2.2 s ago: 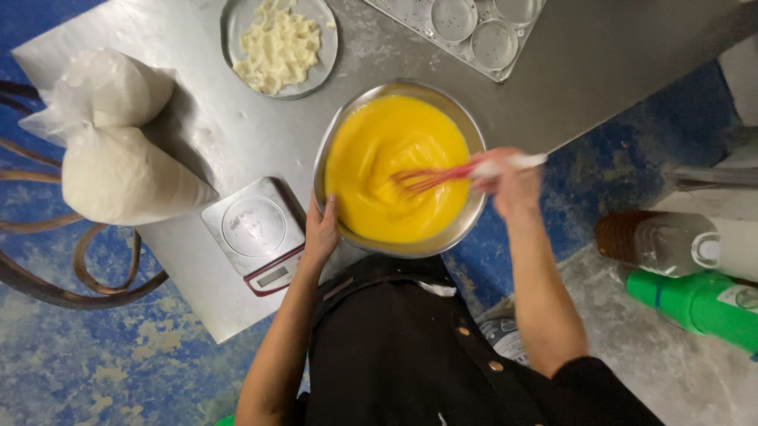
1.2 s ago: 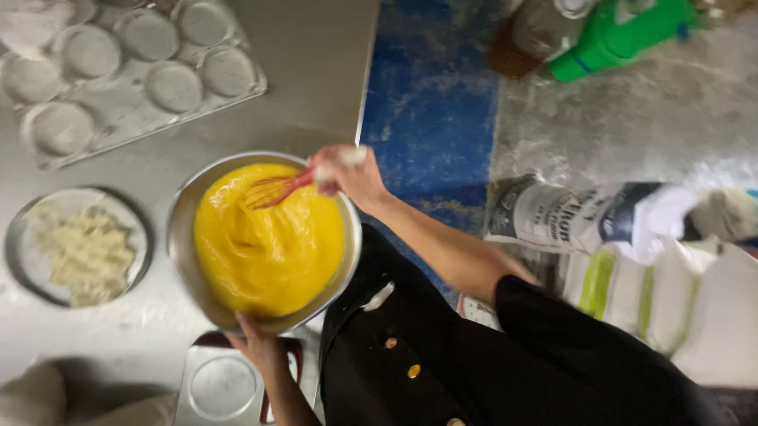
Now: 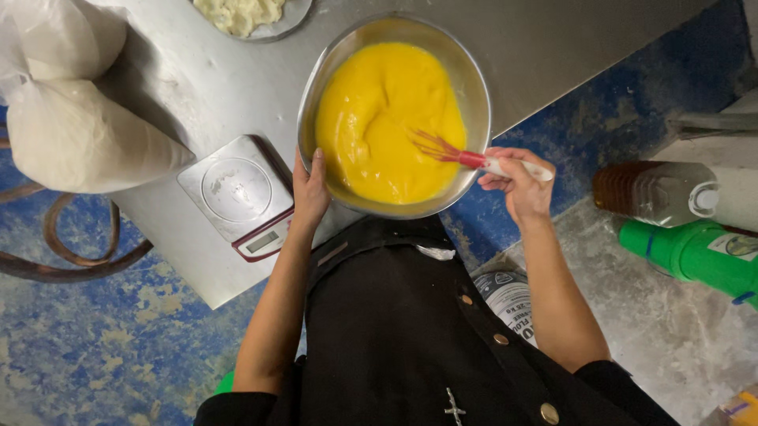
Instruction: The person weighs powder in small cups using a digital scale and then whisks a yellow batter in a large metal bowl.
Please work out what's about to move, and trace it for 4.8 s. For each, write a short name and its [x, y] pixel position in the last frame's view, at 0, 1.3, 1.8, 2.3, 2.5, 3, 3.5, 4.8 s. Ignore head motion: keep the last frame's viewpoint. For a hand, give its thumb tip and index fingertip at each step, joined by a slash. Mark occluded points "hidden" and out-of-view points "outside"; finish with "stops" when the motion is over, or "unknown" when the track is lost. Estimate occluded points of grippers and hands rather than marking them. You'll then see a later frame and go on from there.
red whisk with white handle: [476, 160] [477, 134] [450, 137] [477, 115] [449, 133] [459, 104] [465, 119] [455, 132]
right hand: [505, 159]/[498, 155] [536, 142]/[526, 141] [485, 116]/[480, 117] [490, 102]/[484, 103] [474, 114]/[467, 113] [478, 106]/[474, 101] [486, 111]/[483, 108] [481, 117]/[477, 113]

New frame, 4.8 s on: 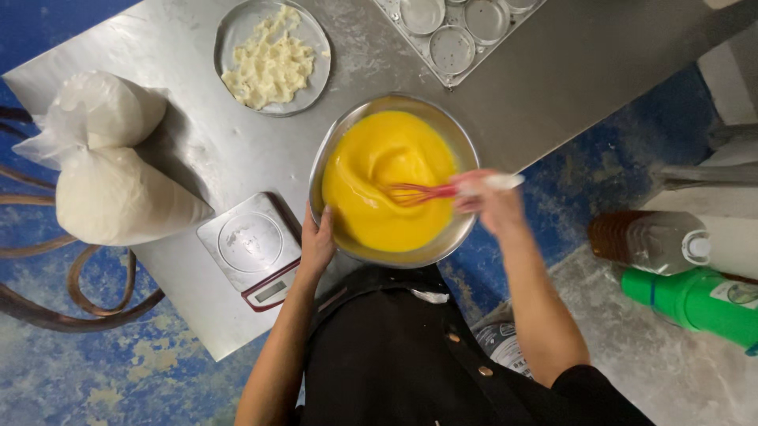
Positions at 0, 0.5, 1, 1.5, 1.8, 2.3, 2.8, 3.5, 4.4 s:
red whisk with white handle: [450, 189] [462, 160] [443, 165] [478, 170] [460, 207] [460, 177] [458, 180] [466, 190] [449, 164]
right hand: [472, 177]/[468, 173] [475, 158]/[471, 156] [459, 160]/[457, 154] [497, 168]/[493, 164] [481, 197]/[477, 194] [472, 175]/[467, 174] [472, 169]/[474, 166] [480, 173]/[477, 171] [465, 167]/[463, 165]

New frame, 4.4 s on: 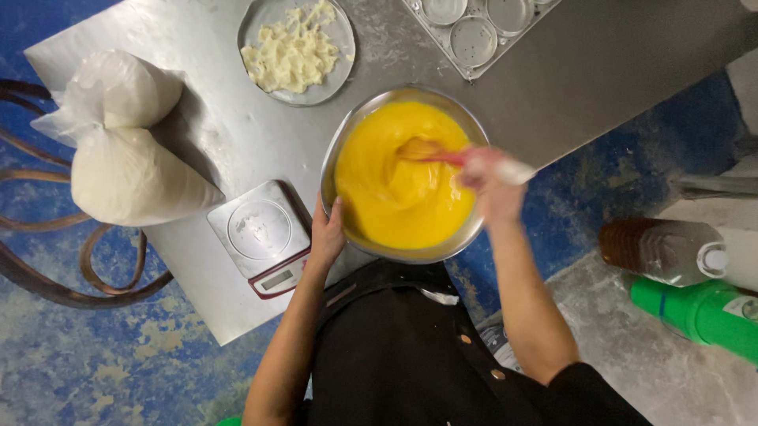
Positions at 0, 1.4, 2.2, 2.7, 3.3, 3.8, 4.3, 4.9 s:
large metal mixing bowl: [406, 174] [410, 171] [406, 168] [406, 170] [405, 169] [393, 173] [408, 181] [418, 161]
red whisk with white handle: [462, 160] [490, 178] [473, 187] [457, 177] [474, 177] [461, 152] [442, 175] [442, 175]
metal muffin tray: [478, 22] [478, 22] [478, 22] [478, 22] [478, 22] [478, 22] [478, 22] outside
left hand: [339, 198]/[335, 181] [341, 201]/[338, 185] [339, 201]/[336, 185] [341, 200]/[337, 184] [342, 200]/[339, 184] [331, 201]/[319, 188] [420, 196]/[398, 181] [610, 23]/outside
right hand: [478, 163]/[476, 162] [518, 175]/[515, 171] [495, 178]/[493, 177] [483, 174]/[482, 168] [499, 171]/[494, 167] [560, 128]/[546, 124] [602, 69]/[593, 67] outside

